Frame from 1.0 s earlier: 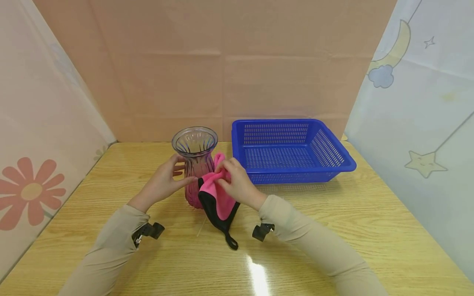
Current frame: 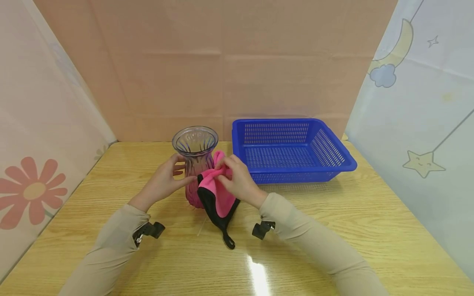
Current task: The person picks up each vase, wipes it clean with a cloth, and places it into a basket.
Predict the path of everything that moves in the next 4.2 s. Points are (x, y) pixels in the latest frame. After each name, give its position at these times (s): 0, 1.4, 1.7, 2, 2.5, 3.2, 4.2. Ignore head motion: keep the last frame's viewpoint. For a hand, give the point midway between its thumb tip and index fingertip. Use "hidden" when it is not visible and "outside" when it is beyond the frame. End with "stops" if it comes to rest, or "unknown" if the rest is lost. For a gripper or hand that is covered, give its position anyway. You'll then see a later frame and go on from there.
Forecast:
pink and black cloth: (219, 197) (217, 178) (218, 173) (218, 173) (217, 182) (216, 190) (222, 200)
right hand: (219, 174) (222, 155) (226, 150) (225, 150) (220, 158) (216, 168) (220, 180)

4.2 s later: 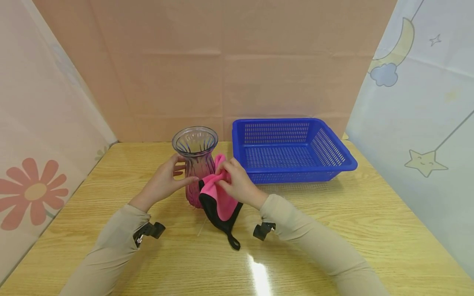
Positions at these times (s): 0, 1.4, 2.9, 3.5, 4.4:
pink and black cloth: (221, 200) (217, 187) (218, 171) (218, 173) (217, 184)
right hand: (220, 180) (216, 164) (226, 148) (225, 151) (218, 160)

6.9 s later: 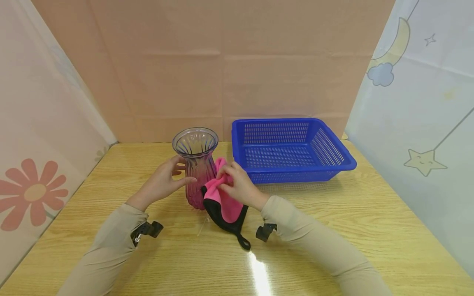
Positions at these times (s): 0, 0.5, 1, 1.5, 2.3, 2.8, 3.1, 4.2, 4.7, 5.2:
pink and black cloth: (225, 204) (226, 205) (222, 200) (219, 194) (216, 185) (216, 178) (216, 178) (216, 190) (218, 195) (221, 199)
right hand: (221, 184) (221, 185) (220, 180) (218, 173) (219, 161) (223, 155) (222, 155) (215, 167) (217, 173) (219, 180)

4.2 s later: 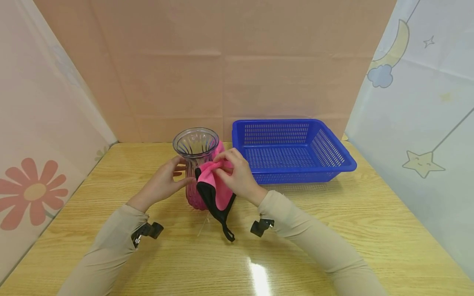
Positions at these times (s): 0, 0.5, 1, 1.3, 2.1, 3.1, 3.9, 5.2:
pink and black cloth: (217, 190) (219, 195) (221, 199) (222, 200) (218, 193) (218, 183) (220, 175) (220, 180)
right hand: (216, 168) (218, 173) (220, 180) (221, 181) (218, 172) (220, 158) (227, 151) (224, 158)

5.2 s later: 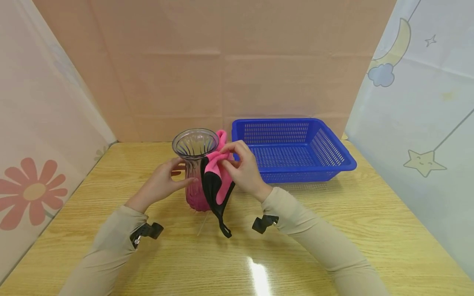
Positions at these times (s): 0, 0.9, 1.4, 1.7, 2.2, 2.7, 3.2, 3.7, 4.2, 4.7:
pink and black cloth: (218, 179) (218, 188) (220, 193) (221, 196) (224, 200) (225, 201) (222, 197) (219, 191) (218, 185) (220, 178)
right hand: (223, 157) (217, 165) (219, 173) (220, 175) (222, 179) (222, 181) (221, 176) (218, 168) (219, 161) (224, 155)

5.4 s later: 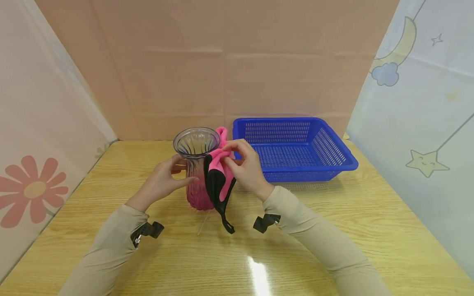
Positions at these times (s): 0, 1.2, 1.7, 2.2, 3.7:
pink and black cloth: (220, 176) (220, 188) (222, 193) (226, 198) (221, 192)
right hand: (224, 154) (219, 168) (222, 174) (224, 180) (220, 170)

